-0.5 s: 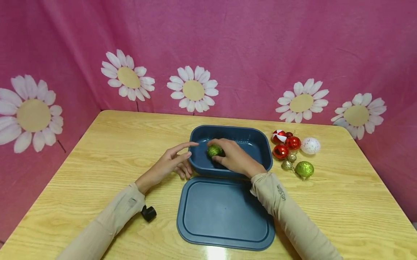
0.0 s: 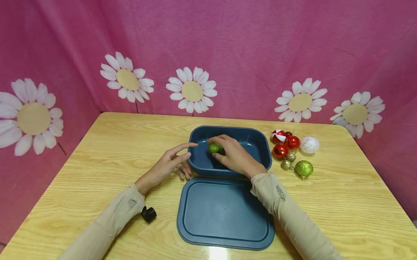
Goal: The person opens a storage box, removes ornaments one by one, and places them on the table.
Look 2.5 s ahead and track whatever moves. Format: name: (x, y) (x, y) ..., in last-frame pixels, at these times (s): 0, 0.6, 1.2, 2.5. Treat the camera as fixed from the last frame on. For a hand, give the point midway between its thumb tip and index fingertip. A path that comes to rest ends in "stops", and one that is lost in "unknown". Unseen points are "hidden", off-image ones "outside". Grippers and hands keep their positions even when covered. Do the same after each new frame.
green glitter ball ornament: (214, 147) (227, 150) (252, 145) hidden
right hand: (212, 147) (224, 149) (247, 145) unknown

